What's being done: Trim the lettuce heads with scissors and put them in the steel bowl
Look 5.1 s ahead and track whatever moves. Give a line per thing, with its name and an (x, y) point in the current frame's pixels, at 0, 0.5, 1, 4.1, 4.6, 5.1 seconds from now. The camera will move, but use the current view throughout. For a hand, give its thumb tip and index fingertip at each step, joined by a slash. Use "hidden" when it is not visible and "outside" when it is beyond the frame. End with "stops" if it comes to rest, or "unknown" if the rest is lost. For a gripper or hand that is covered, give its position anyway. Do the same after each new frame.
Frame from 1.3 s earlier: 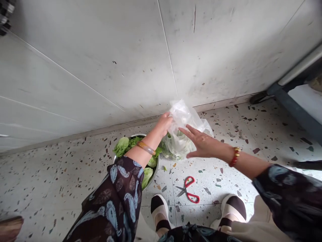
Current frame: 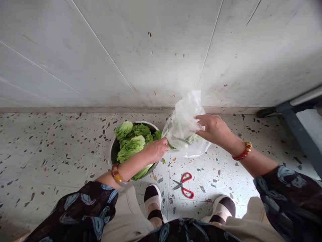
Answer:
empty white plastic bag: (187, 116) (182, 114) (193, 110) (200, 86) (237, 117) (260, 136)
clear plastic bag of lettuce leaves: (187, 143) (185, 142) (187, 144) (223, 147) (223, 147) (199, 137)
left hand: (164, 148)/(163, 155) (166, 151)/(168, 149) (170, 139)/(169, 144) (144, 90)/(140, 94) (178, 134)/(173, 124) (178, 142)/(181, 133)
right hand: (191, 124)/(195, 128) (190, 129)/(197, 128) (189, 128)/(202, 129) (284, 65)/(274, 73) unknown

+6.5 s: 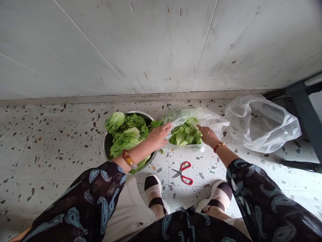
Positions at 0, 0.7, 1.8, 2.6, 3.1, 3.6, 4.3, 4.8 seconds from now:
clear plastic bag of lettuce leaves: (191, 130) (210, 148) stops
green lettuce leaves: (189, 131) (204, 125) (173, 135) (181, 133) (173, 138) (172, 137) (177, 137) (169, 139)
left hand: (166, 141)/(173, 126) (168, 129)/(170, 124) unknown
right hand: (204, 136)/(197, 126) (218, 119)/(215, 124) (194, 128)/(186, 120) (183, 130)/(180, 130) (184, 132)/(175, 134) (178, 137)/(178, 126) (189, 129)/(188, 131) (194, 131)/(196, 120)

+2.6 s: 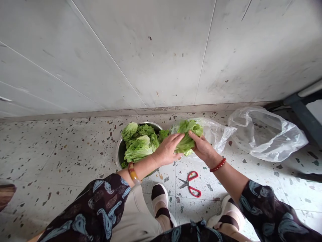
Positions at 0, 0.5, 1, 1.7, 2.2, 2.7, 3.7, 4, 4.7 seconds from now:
green lettuce leaves: (187, 136) (180, 138) (180, 138) (184, 140) (177, 140) (175, 142) hidden hidden hidden
green lettuce leaf: hidden hidden hidden hidden hidden hidden (195, 133) (206, 132) (186, 136)
left hand: (180, 153)/(186, 136) (176, 144)/(179, 142) (180, 147)/(179, 141) (187, 151)/(186, 146) (179, 151)/(177, 149) (174, 141)/(177, 145) (180, 140)/(179, 139) (180, 139)/(179, 140) (185, 144)/(183, 142)
right hand: (188, 132)/(186, 133) (189, 132)/(182, 136) (184, 137)/(184, 131) (194, 134)/(194, 136) (200, 137)/(201, 128) (184, 139)/(181, 140) (195, 136)/(194, 133) (211, 127)/(213, 129) (195, 137)/(196, 135)

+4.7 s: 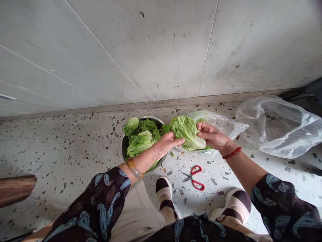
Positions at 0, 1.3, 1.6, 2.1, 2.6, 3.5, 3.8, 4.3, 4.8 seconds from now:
clear plastic bag of lettuce leaves: (214, 129) (214, 129) (202, 127) (197, 118) (187, 127) (196, 135) (199, 139) (199, 140) (197, 137)
green lettuce leaf: (188, 132) (207, 140) hidden hidden hidden hidden hidden hidden hidden
left hand: (187, 142)/(185, 139) (183, 140)/(177, 128) (174, 122)/(175, 123) (169, 120)/(167, 128) (162, 120)/(162, 126) (172, 130)/(173, 131) (175, 137)/(175, 137) (174, 137)/(175, 137) (171, 131)/(171, 133)
right hand: (197, 135)/(199, 131) (214, 134)/(216, 139) (192, 142)/(190, 142) unknown

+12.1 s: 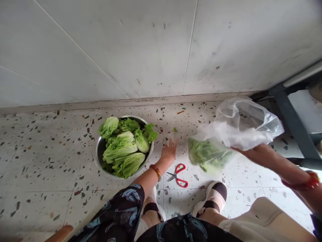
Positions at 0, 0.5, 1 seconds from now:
clear plastic bag of lettuce leaves: (216, 148) (224, 170) (217, 166)
red-handled scissors: (177, 175) (181, 174) (181, 161)
left hand: (174, 155)/(178, 143) (181, 175)/(180, 176) (177, 165)/(180, 164)
right hand: (230, 146)/(231, 146) (238, 161)/(236, 162) (236, 190)/(220, 176)

